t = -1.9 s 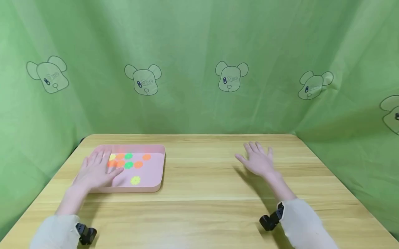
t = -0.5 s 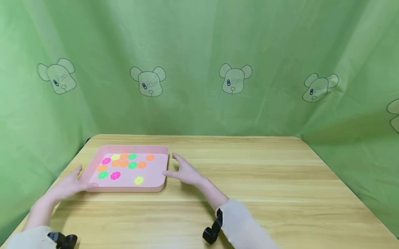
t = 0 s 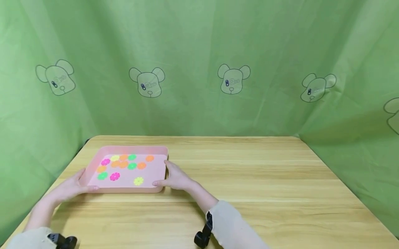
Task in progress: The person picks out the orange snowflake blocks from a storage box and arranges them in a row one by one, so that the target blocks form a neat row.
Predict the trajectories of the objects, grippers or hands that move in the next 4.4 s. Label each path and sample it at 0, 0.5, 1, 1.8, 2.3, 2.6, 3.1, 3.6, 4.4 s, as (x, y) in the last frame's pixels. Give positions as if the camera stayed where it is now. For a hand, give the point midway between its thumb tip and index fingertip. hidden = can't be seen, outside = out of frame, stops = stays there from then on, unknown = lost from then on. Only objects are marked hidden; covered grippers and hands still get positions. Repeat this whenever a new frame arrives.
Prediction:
pink plastic tray: (128, 169) (128, 169) (137, 169) (153, 170) (166, 171) (174, 173) (186, 177) (197, 181) (203, 184)
left hand: (102, 176) (104, 176) (112, 175) (130, 175) (144, 176) (152, 178) (164, 181) (174, 186) (177, 190)
right hand: (170, 169) (172, 171) (180, 171) (196, 172) (210, 175) (218, 177) (233, 182) (245, 187) (252, 190)

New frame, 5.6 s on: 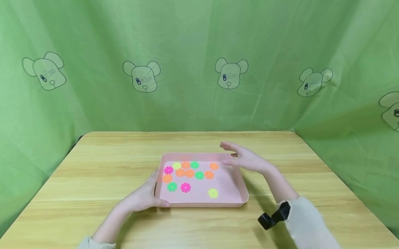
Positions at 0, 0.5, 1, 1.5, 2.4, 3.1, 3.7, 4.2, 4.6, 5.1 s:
orange snowflake block: (209, 175) (209, 175) (209, 175) (209, 175) (209, 174) (210, 171) (216, 159) (232, 154) (247, 156) (253, 170)
right hand: (231, 151) (210, 159) (217, 166) (219, 171) (221, 172) (220, 169) (226, 157) (243, 152) (257, 156) (262, 166)

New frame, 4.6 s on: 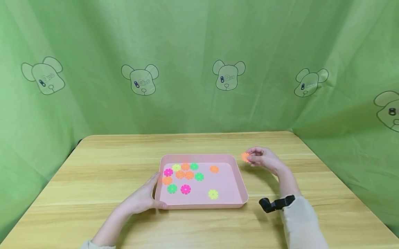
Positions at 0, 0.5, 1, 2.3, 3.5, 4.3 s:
orange snowflake block: (246, 157) (252, 170) (251, 173) stops
right hand: (256, 156) (261, 167) (260, 171) (262, 167) (229, 152) (223, 163)

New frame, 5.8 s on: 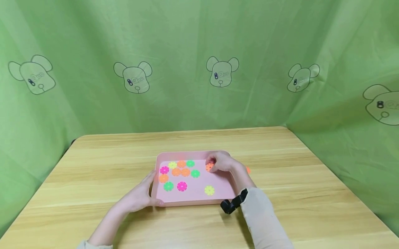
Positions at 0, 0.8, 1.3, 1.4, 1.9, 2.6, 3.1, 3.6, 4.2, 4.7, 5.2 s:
orange snowflake block: (209, 167) (208, 165) (216, 156) (219, 155) (233, 155) (253, 162) (256, 168) stops
right hand: (218, 168) (218, 162) (226, 154) (229, 153) (243, 153) (262, 159) (264, 164) stops

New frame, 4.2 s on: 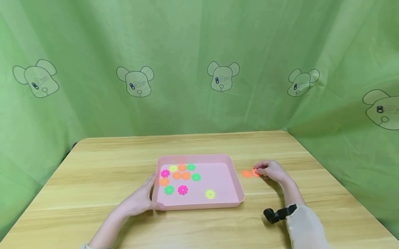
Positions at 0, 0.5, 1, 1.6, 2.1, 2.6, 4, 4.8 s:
right hand: (263, 169) (263, 170) (263, 169) (263, 161) (249, 151) (228, 151) (197, 169) (198, 175)

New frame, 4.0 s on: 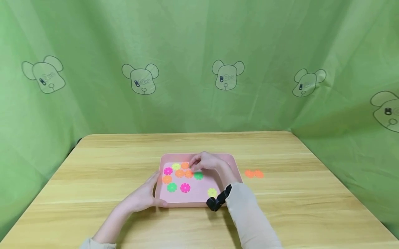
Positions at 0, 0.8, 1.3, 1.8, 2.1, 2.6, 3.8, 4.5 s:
orange snowflake block: (189, 174) (189, 174) (189, 173) (189, 171) (189, 170) (193, 166) (206, 158) (229, 157)
right hand: (200, 168) (200, 174) (202, 171) (202, 169) (203, 168) (206, 165) (219, 157) (242, 156)

